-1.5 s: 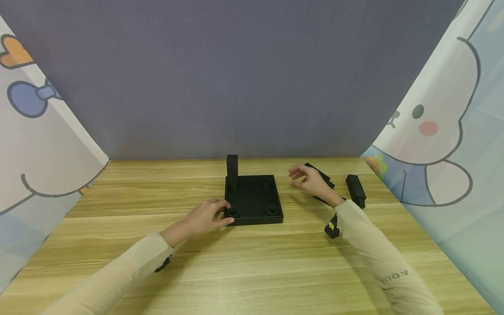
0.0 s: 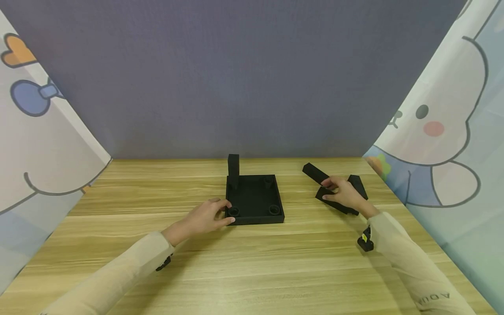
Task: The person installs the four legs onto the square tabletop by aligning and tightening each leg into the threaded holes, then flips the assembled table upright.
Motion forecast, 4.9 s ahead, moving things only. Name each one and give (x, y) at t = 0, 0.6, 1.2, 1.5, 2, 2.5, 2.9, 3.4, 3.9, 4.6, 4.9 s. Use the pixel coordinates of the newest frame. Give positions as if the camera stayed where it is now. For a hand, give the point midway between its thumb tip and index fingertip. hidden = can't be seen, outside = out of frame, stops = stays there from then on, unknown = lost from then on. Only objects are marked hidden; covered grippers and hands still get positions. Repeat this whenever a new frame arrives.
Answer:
black square table leg: (337, 203) (336, 202) (337, 201) (339, 200) (339, 197) (337, 192) (332, 186) (324, 180) (311, 175) (296, 168) (289, 164)
right hand: (325, 193) (325, 194) (327, 191) (329, 189) (330, 186) (331, 179) (330, 172) (324, 168) (313, 163) (296, 154) (290, 151)

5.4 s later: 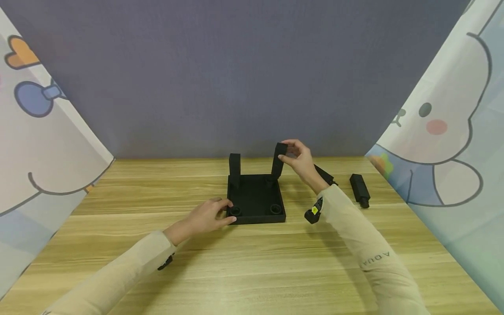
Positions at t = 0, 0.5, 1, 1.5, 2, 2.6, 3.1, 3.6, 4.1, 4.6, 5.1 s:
black square table leg: (278, 162) (273, 165) (272, 168) stops
right hand: (281, 149) (275, 153) (274, 157) stops

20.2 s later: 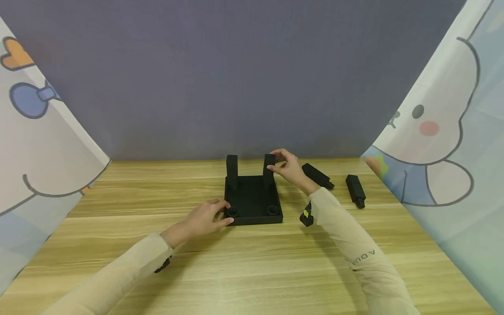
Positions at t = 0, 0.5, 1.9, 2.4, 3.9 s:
right hand: (268, 161) (268, 161) (273, 161) (282, 166) (316, 168)

